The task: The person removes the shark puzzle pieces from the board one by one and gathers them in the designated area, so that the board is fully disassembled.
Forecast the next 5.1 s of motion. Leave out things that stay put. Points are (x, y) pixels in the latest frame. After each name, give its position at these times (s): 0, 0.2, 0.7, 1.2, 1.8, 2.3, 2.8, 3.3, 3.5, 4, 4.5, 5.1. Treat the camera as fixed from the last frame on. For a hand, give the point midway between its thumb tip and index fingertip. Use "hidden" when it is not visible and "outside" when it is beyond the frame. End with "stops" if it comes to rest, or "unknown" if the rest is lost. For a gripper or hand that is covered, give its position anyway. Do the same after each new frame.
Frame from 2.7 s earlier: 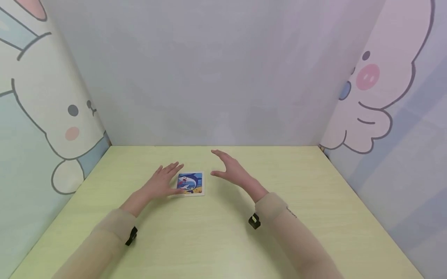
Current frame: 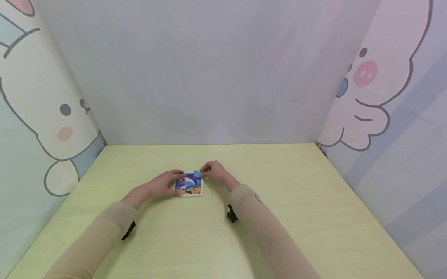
light blue corner puzzle piece: (198, 174) (198, 175) (203, 173) (221, 171) (243, 172) stops
right hand: (199, 175) (199, 175) (205, 171) (224, 169) (246, 171) (249, 173) (244, 170) (230, 167) (222, 167) (203, 171) (196, 176) (194, 178)

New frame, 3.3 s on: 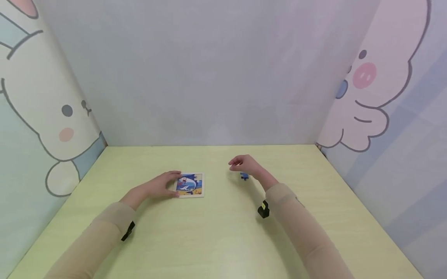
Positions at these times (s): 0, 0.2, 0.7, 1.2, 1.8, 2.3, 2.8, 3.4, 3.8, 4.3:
dark blue edge puzzle piece: (190, 177) (190, 177) (190, 177) (190, 177) (191, 177) (190, 176) (191, 175) (190, 175) (193, 172) (203, 169)
right hand: (230, 168) (223, 168) (203, 171) (196, 177) (194, 179) (194, 178) (194, 176) (194, 176) (196, 173) (207, 169)

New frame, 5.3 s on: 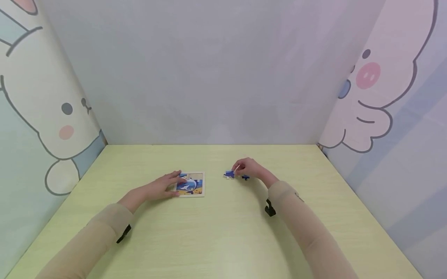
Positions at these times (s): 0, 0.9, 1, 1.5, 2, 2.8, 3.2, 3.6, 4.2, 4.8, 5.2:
right hand: (234, 174) (233, 170) (230, 169) (215, 166) (201, 167) (185, 174) (186, 180) (185, 181) (184, 180) (182, 175) (183, 174)

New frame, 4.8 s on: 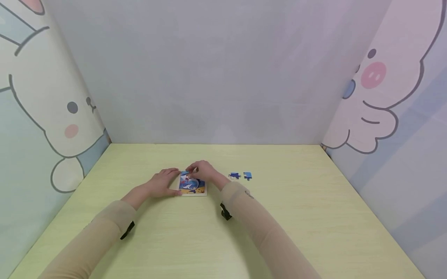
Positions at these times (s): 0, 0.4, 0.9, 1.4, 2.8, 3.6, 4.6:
blue and white corner puzzle piece: (185, 175) (185, 175) (186, 174) (187, 172) (218, 173) stops
right hand: (185, 174) (186, 173) (187, 173) (188, 171) (220, 171) (224, 169) (205, 180)

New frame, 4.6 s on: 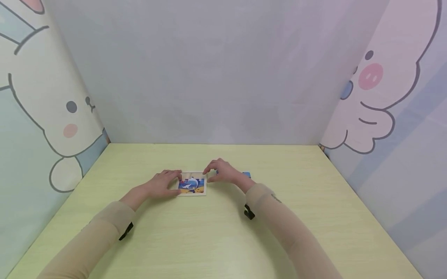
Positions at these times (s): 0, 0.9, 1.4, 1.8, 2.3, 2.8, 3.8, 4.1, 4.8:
blue edge puzzle piece with white curve: (200, 183) (201, 183) (200, 183) (201, 182) (200, 181) (201, 180) (224, 176) (233, 179) (248, 186)
right hand: (204, 179) (201, 184) (201, 184) (201, 183) (201, 183) (202, 180) (227, 177) (235, 179) (251, 185)

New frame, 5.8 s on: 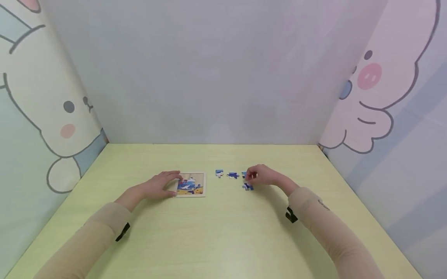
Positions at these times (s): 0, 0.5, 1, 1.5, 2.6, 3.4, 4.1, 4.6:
right hand: (248, 184) (236, 177) (221, 172) (203, 174) (192, 184) (190, 180) (190, 179) (197, 176)

